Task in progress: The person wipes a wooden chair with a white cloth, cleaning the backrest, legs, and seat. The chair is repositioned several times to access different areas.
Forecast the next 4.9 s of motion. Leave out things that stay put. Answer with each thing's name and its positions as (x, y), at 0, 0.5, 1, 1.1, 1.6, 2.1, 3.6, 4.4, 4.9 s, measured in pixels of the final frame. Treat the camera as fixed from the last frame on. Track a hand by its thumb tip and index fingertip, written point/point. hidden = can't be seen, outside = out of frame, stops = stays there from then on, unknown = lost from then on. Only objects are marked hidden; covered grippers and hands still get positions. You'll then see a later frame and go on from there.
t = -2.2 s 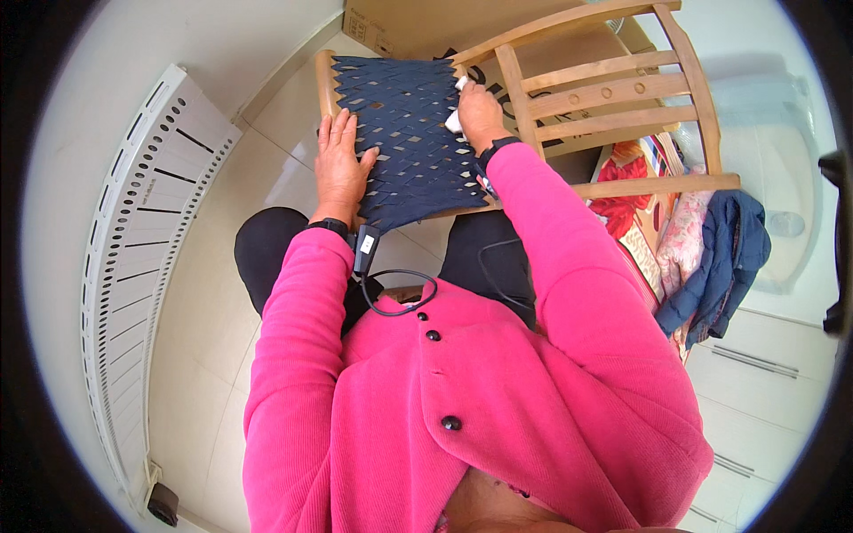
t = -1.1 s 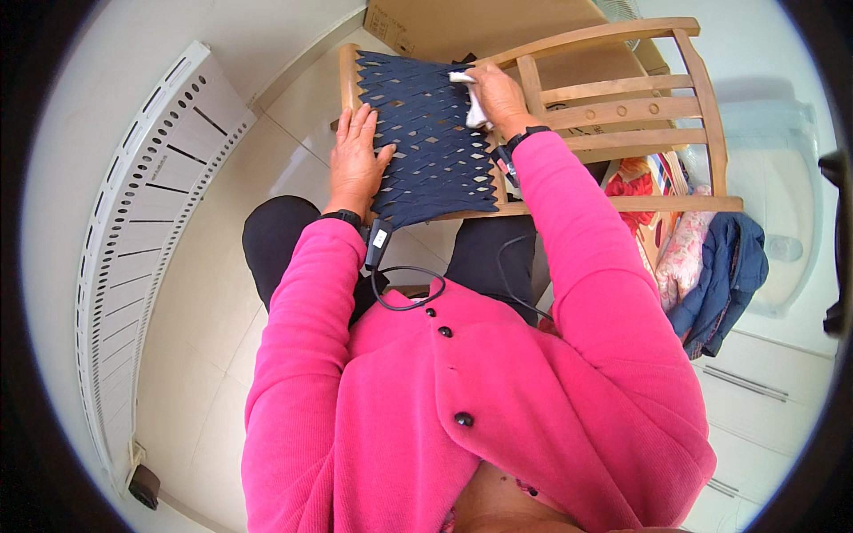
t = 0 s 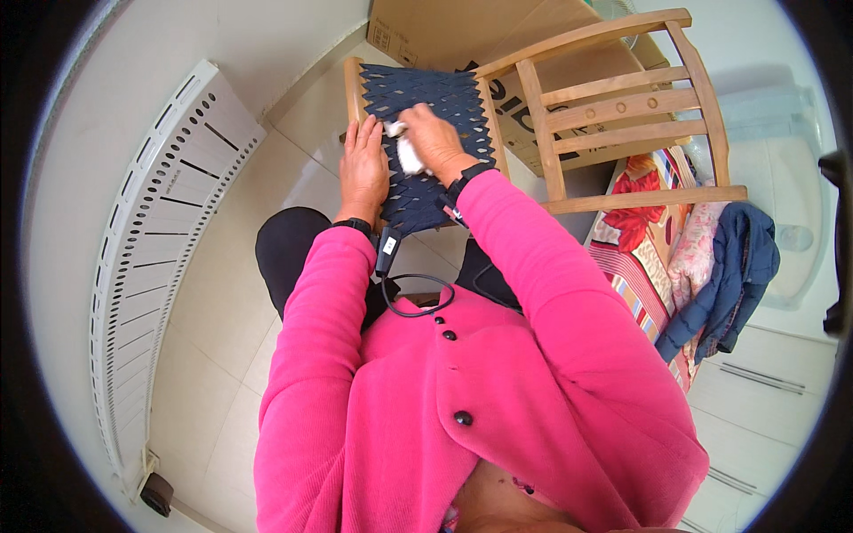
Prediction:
white cloth: (408, 152) (465, 100) (493, 137) (500, 134) (518, 107) (443, 132) (537, 156) (471, 214) (493, 221)
left hand: (376, 149)/(378, 123) (378, 150)/(380, 124) (379, 150)/(379, 124) (379, 150)/(380, 124) (379, 150)/(382, 124) (380, 151)/(382, 126) (378, 149)/(381, 123) (407, 207)/(398, 164) (408, 213)/(399, 165)
right hand: (420, 124)/(416, 119) (472, 80)/(471, 74) (497, 108)/(497, 108) (504, 103)/(503, 102) (521, 83)/(517, 68) (448, 111)/(446, 111) (541, 130)/(539, 116) (471, 184)/(470, 184) (485, 193)/(487, 186)

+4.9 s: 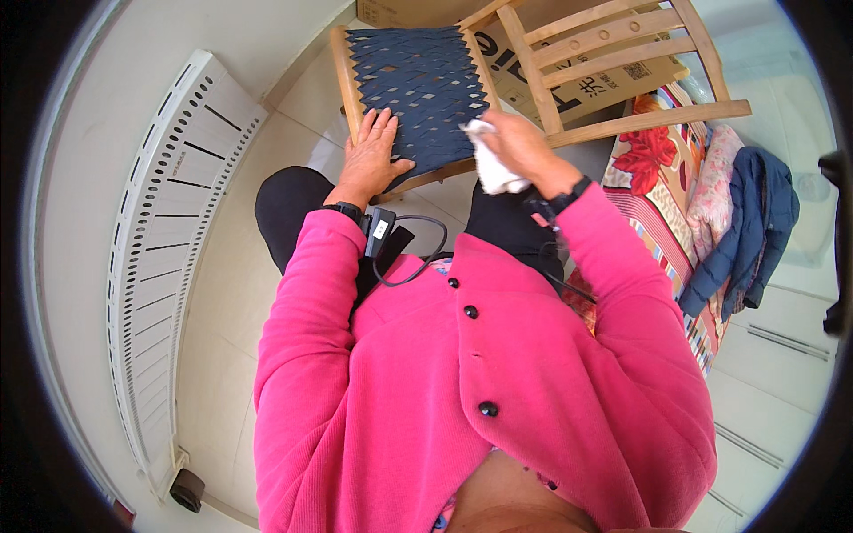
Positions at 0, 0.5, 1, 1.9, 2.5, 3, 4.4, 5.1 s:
white cloth: (492, 163) (499, 172) (528, 175) (540, 182) (522, 199) (534, 198) stops
left hand: (407, 164)/(393, 119) (406, 166)/(394, 119) (404, 165)/(392, 118) (403, 164)/(392, 119) (443, 148)/(444, 138) (445, 147)/(447, 134) (413, 115)/(413, 121) (429, 116)/(432, 120)
right hand: (481, 135)/(482, 128) (496, 141)/(495, 140) (527, 149)/(526, 142) (534, 156)/(535, 149) (514, 178)/(506, 176) (527, 176)/(513, 169) stops

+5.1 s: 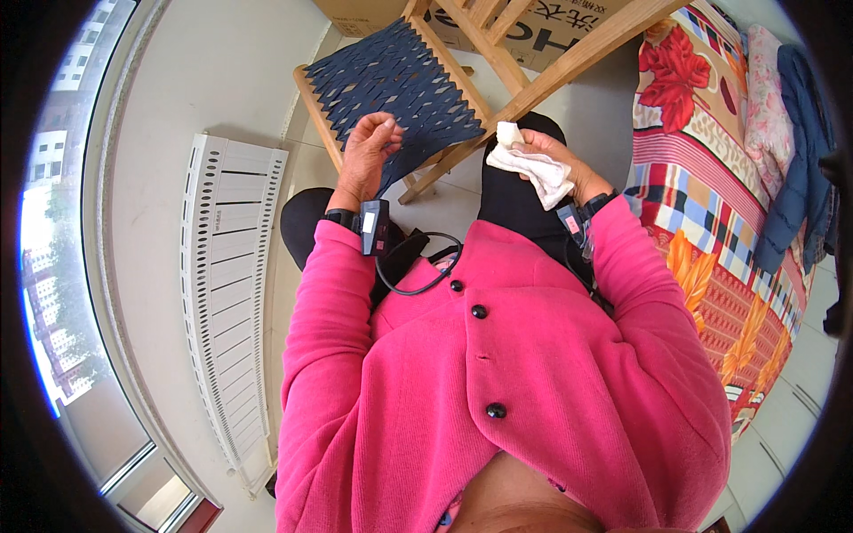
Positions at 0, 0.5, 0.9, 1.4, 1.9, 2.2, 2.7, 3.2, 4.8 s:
white cloth: (530, 165) (533, 160) (546, 158) (549, 160) (549, 163) (546, 157) (544, 153) (540, 158) (532, 167)
left hand: (391, 120)/(396, 122) (463, 131)/(469, 132) (514, 163)/(527, 124) (394, 125)/(395, 123) (433, 143)/(426, 132) (443, 134)/(429, 123) (443, 134)/(440, 128) (386, 131)/(385, 136) (363, 139)/(342, 120)
right hand: (513, 145)/(502, 142) (518, 140)/(507, 137) (533, 141)/(508, 137) (530, 131)/(513, 140) (524, 152)/(508, 149) (519, 137)/(514, 144) (522, 138)/(512, 137) (515, 141)/(503, 142) (509, 149)/(501, 144)

